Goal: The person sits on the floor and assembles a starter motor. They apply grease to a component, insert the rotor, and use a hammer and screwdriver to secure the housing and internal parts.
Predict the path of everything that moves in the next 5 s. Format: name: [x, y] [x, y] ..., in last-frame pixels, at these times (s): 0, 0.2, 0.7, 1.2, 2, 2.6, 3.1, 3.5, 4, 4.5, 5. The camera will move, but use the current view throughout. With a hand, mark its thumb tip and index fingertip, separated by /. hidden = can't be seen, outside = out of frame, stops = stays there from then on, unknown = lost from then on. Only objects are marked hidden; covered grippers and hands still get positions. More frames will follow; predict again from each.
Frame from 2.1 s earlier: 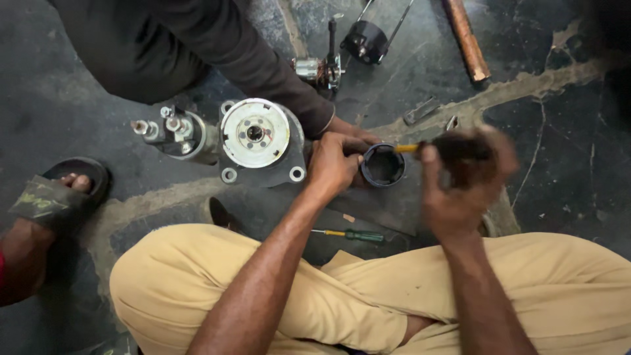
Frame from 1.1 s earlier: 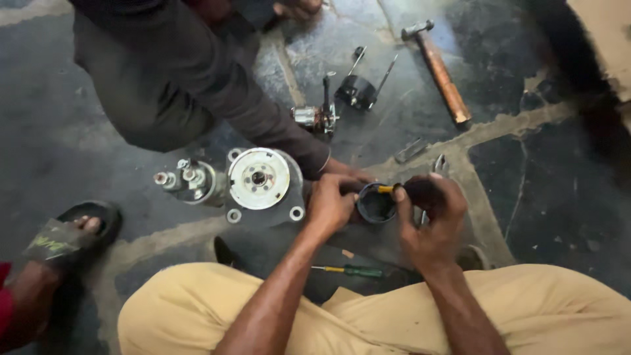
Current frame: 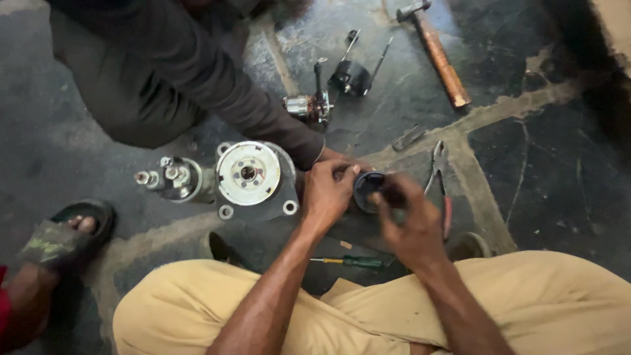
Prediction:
screwdriver with black handle and yellow shaft: [392, 194] [408, 193] [431, 187] [430, 202] [417, 187] [407, 180] [415, 179] [408, 183] [407, 185] [422, 190] [412, 196]
right hand: [383, 199]/[405, 173] [393, 196]/[425, 175] [417, 188]/[463, 164] [420, 198]/[469, 175] [410, 187]/[456, 168] [398, 178]/[419, 162] [413, 179]/[451, 159] [402, 184]/[442, 166] [401, 185]/[436, 169] [408, 184]/[439, 177] [403, 198]/[435, 180]

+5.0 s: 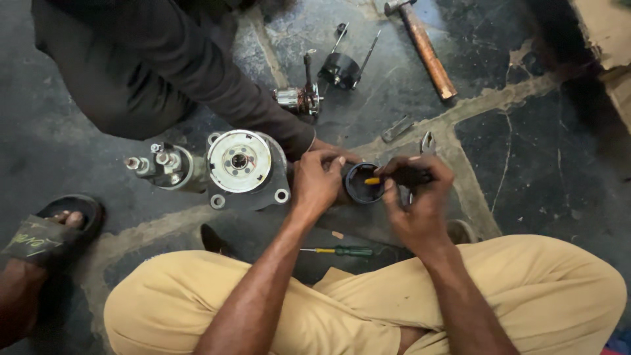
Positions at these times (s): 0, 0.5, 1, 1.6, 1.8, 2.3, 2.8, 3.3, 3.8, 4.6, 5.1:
black cylindrical motor housing: [364, 183] [366, 181] [358, 187] [358, 187] [356, 186] [357, 170] [377, 163] [478, 173] [514, 160] [474, 204] [424, 182]
screwdriver with black handle and yellow shaft: [396, 178] [465, 151] [406, 192] [405, 207] stops
left hand: [342, 157]/[340, 154] [344, 150]/[339, 146] [333, 161]/[321, 147] [347, 211]/[318, 156] [360, 211]/[332, 149] [366, 175]/[341, 156] [366, 162]/[370, 147] outside/[3, 139] [93, 138]/[168, 135] [115, 127]/[189, 137] [282, 156]/[240, 129]
right hand: [389, 185]/[417, 165] [459, 154]/[507, 136] [432, 182]/[426, 179] [478, 124]/[437, 127] [456, 137]/[422, 138] [428, 132]/[431, 122] [375, 196]/[405, 130] [534, 198]/[458, 126] [554, 178]/[470, 132] [526, 204]/[441, 150] [471, 163]/[418, 148]

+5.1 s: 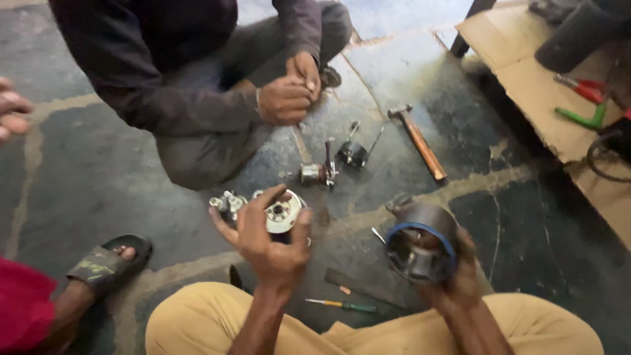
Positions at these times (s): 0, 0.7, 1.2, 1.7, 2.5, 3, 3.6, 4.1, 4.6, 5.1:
black cylindrical motor housing: [421, 245] [361, 249] [369, 250] stops
screwdriver with black handle and yellow shaft: [381, 238] [381, 238] [395, 230] [368, 217] [363, 240] stops
pliers with red handle: [414, 255] [414, 255] [414, 255] [422, 235] [453, 237] [453, 232] [453, 229] [412, 240] [401, 246] [396, 248]
left hand: [307, 211]/[278, 191] [366, 272]/[358, 227] [378, 265]/[371, 212] [375, 245]/[370, 226] [378, 250]/[371, 237] [379, 250]/[370, 239] [381, 250]/[372, 234] [383, 253]/[376, 236] stops
right hand: [459, 231]/[417, 218] [399, 256]/[414, 244] [405, 258]/[407, 239] [400, 250]/[433, 227] [451, 226]/[444, 227] [454, 226]/[442, 219] [444, 224]/[442, 213] [423, 285]/[407, 229] [412, 280]/[397, 226] [410, 284]/[393, 231]

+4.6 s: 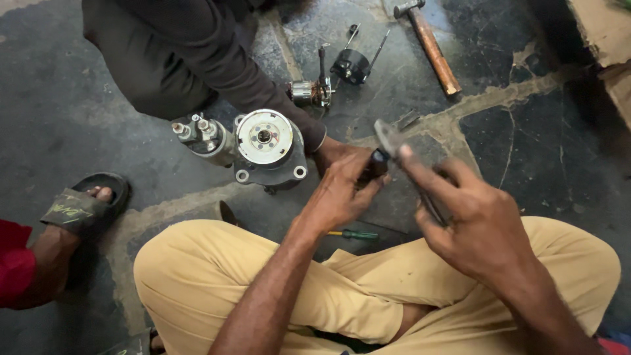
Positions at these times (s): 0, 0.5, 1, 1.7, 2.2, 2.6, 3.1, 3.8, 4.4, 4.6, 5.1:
screwdriver with black handle and yellow shaft: [375, 166] [374, 164] [376, 165] [361, 154] [359, 152] [358, 152] [366, 156] [365, 156] [369, 167] [374, 169] [341, 150]
pliers with red handle: [409, 170] [404, 172] [414, 165] [484, 121] [467, 138] [464, 138] [431, 152] [467, 142] [449, 149] [421, 173] [429, 164]
left hand: [387, 178]/[381, 160] [387, 180]/[381, 162] [385, 180]/[379, 164] [381, 163]/[367, 146] [372, 168]/[365, 148] [369, 166]/[366, 143] [373, 172]/[370, 147] [382, 168]/[375, 158] [387, 176]/[375, 162] [386, 179]/[379, 158] [364, 149]/[358, 136]
right hand: [419, 207]/[405, 147] [417, 211]/[401, 153] [416, 208]/[406, 147] [459, 155]/[492, 100] [449, 167]/[481, 116] [446, 170]/[477, 119] [421, 183]/[441, 129] [450, 172]/[478, 127] [434, 176]/[459, 125] [421, 200]/[423, 151] [418, 157]/[436, 134]

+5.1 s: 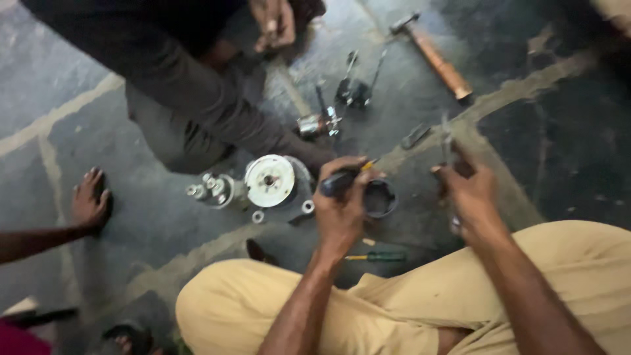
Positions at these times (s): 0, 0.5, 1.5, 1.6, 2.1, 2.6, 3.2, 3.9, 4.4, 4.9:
black cylindrical motor housing: [378, 198] [378, 198] [378, 198] [378, 198] [378, 198] [378, 198] [382, 194] [436, 189] [368, 145] [293, 157]
screwdriver with black handle and yellow shaft: [345, 178] [349, 180] [360, 187] [361, 185] [366, 185] [430, 184] [435, 202] stops
pliers with red handle: [450, 173] [457, 178] [456, 141] [445, 154] [405, 196] [461, 175] [456, 170] [449, 178] [443, 186] [443, 186]
left hand: [368, 174]/[360, 162] [371, 178]/[366, 171] [384, 182]/[368, 176] [385, 181]/[366, 175] [386, 184]/[365, 168] [431, 197]/[430, 170] [385, 219]/[382, 170] [438, 222]/[427, 163] [150, 163]/[167, 141] [193, 151]/[251, 145]
right hand: [435, 168]/[452, 141] [450, 171]/[457, 151] [436, 185]/[468, 131] [434, 200]/[455, 150] [424, 226]/[407, 191] [453, 157]/[462, 140] [444, 155]/[475, 148] [471, 153]/[437, 153] [413, 171]/[393, 89] [335, 182]/[305, 95]

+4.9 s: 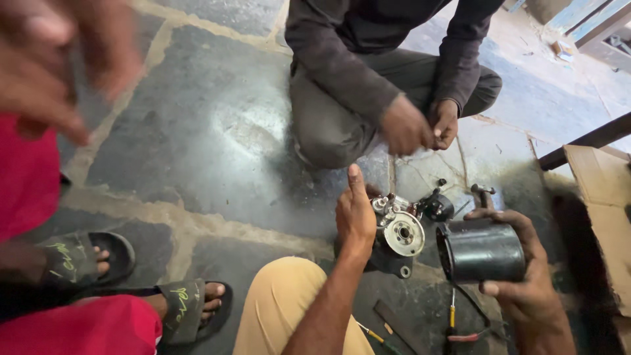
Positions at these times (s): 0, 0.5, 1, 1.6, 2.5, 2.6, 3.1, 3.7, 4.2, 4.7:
black cylindrical motor housing: [481, 251] [458, 286] [444, 298] [430, 310] [431, 312] [439, 314] [457, 306] [446, 314] [464, 321] [485, 332]
rotor with copper windings: [404, 206] [404, 206] [404, 206] [404, 210] [479, 263] [516, 276] [499, 324] [491, 328] [489, 337] [507, 350]
left hand: [352, 168]/[373, 193] [346, 170]/[373, 194] [484, 314]/[483, 302] [411, 337]/[409, 287] [422, 334]/[430, 285] [434, 338]/[436, 283] [463, 313]/[463, 283] [462, 318]/[449, 292] [458, 295]/[457, 292] [477, 315]/[477, 303]
right hand: [485, 288]/[497, 215] [449, 310]/[465, 264] [413, 319]/[430, 283] [396, 222]/[419, 191] [496, 265]/[483, 252] [534, 287]/[517, 268] [520, 338]/[507, 310] [504, 337]/[493, 310] [490, 338]/[481, 311] [502, 354]/[494, 319]

